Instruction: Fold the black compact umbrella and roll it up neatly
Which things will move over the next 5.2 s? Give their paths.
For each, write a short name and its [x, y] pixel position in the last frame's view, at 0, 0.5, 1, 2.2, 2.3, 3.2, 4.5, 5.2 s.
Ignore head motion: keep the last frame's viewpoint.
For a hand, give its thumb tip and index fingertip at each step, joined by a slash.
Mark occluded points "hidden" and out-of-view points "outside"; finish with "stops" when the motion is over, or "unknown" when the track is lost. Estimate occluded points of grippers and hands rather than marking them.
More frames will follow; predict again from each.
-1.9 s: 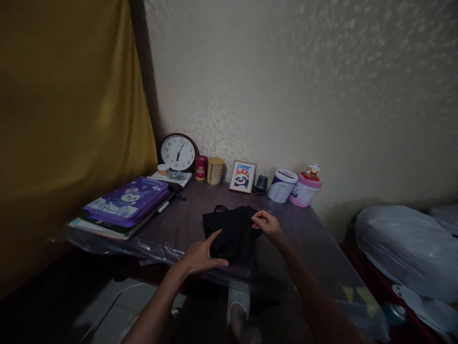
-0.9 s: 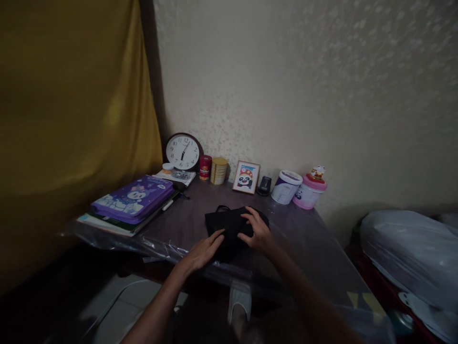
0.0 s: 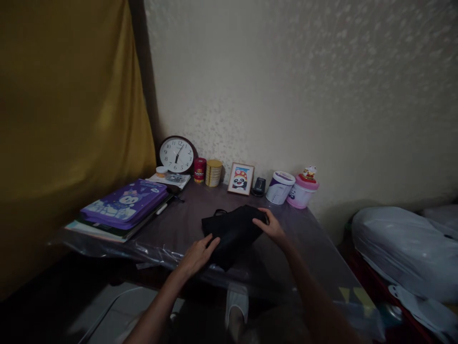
left hand: [219, 239]/[217, 237] [213, 231]/[216, 241] [213, 234]/[214, 232] [212, 233]/[216, 225] [210, 233]/[215, 225] [205, 230]/[210, 224] [210, 235]/[209, 223] [213, 240]/[212, 228]
right hand: [257, 216]/[258, 210] [269, 208]/[266, 209] [234, 229]/[228, 221] [266, 221]/[265, 220] [260, 228]/[256, 225] unknown

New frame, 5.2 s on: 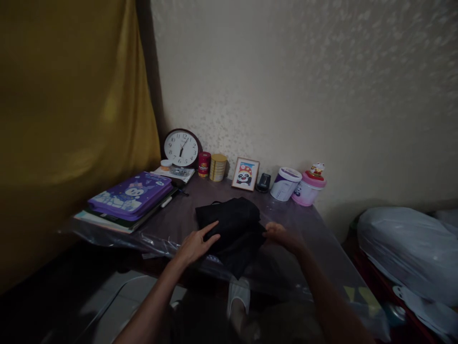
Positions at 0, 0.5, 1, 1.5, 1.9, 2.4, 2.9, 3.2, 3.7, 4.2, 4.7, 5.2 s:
left hand: [218, 235]/[217, 223] [216, 231]/[214, 220] [219, 235]/[221, 227] [218, 235]/[223, 247] [225, 242]/[217, 234] [220, 236]/[219, 237] [227, 254]/[224, 232] [224, 249]/[223, 230] stops
right hand: [264, 235]/[267, 231] [262, 226]/[259, 225] [260, 217]/[261, 219] [254, 222]/[256, 225] [252, 220]/[252, 223] [235, 235]/[231, 235] [233, 228]/[227, 226] [265, 215]/[263, 220] [266, 224]/[264, 226] [267, 223]/[265, 225] [263, 217]/[259, 221] [258, 219]/[258, 222]

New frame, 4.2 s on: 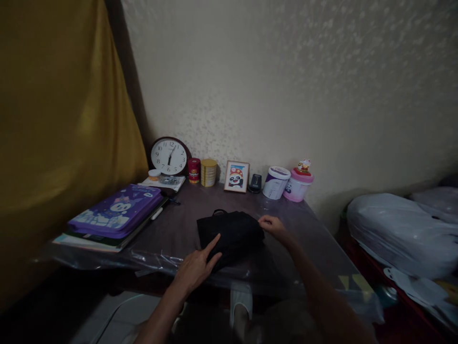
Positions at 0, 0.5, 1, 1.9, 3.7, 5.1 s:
left hand: [219, 254]/[217, 235] [219, 255]/[217, 235] [219, 255]/[218, 235] [217, 254]/[219, 235] [202, 234]/[204, 224] [204, 237]/[207, 228]
right hand: [261, 223]/[258, 226] [256, 217]/[253, 222] [251, 220]/[252, 223] [249, 216]/[252, 219] unknown

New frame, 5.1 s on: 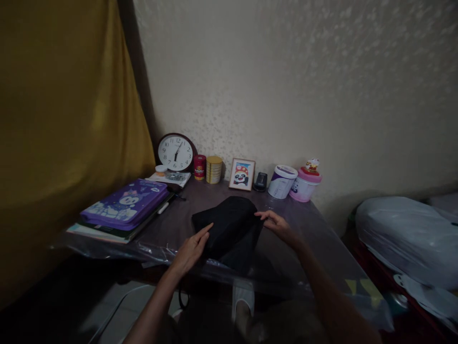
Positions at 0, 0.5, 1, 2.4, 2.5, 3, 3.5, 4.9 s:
black compact umbrella: [228, 227] [230, 230] [229, 230] [238, 229] [235, 225] [232, 220] [230, 225] [234, 224]
left hand: [209, 233]/[212, 224] [213, 237]/[217, 228] [218, 256]/[219, 232] [221, 242]/[219, 226] [218, 237]/[217, 224] [211, 231]/[215, 229] [213, 235]/[208, 221] [221, 252]/[220, 227]
right hand: [263, 222]/[262, 220] [262, 217]/[260, 216] [254, 212]/[256, 212] [276, 201]/[270, 200] [278, 201]/[273, 202] [259, 215]/[259, 210] [247, 237]/[227, 221] [266, 219]/[265, 201]

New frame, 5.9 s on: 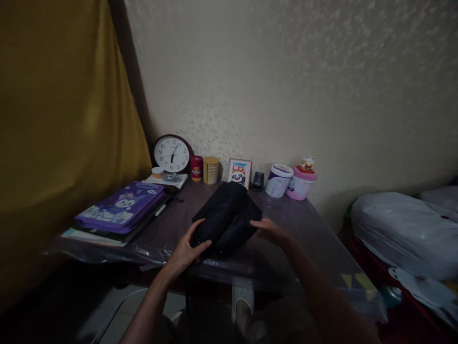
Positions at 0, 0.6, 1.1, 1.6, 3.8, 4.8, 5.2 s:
black compact umbrella: [227, 219] [224, 221] [224, 222] [227, 225] [228, 227] stops
left hand: [211, 239]/[205, 220] [210, 239]/[204, 220] [212, 241]/[207, 221] [219, 252]/[217, 227] [213, 250]/[212, 225] [208, 248]/[210, 224] [210, 252]/[212, 228]

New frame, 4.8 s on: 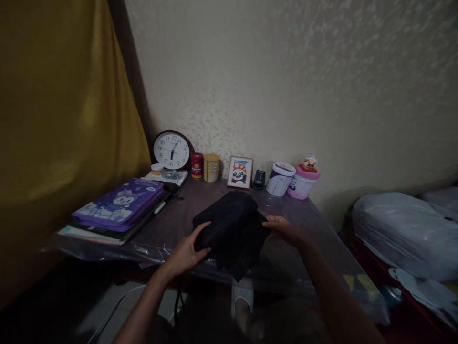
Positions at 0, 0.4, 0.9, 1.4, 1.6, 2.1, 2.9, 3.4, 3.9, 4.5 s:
black compact umbrella: [230, 227] [230, 229] [228, 228] [227, 229] [227, 230] [227, 230] [226, 226] [230, 228] [232, 231] [236, 237]
left hand: [209, 247]/[210, 223] [211, 252]/[213, 226] [211, 251]/[213, 226] [216, 262]/[216, 228] [221, 266]/[217, 229] [221, 264]/[218, 229] [224, 250]/[219, 232] [221, 248]/[218, 228] [223, 250]/[221, 227] [225, 258]/[233, 238]
right hand: [264, 224]/[267, 226] [266, 226]/[262, 220] [260, 224]/[257, 222] [255, 220]/[249, 216] [250, 220]/[247, 221] [245, 226]/[239, 225] [235, 227]/[234, 228] [234, 227]/[233, 225] [236, 226]/[234, 226] [235, 223]/[237, 224]

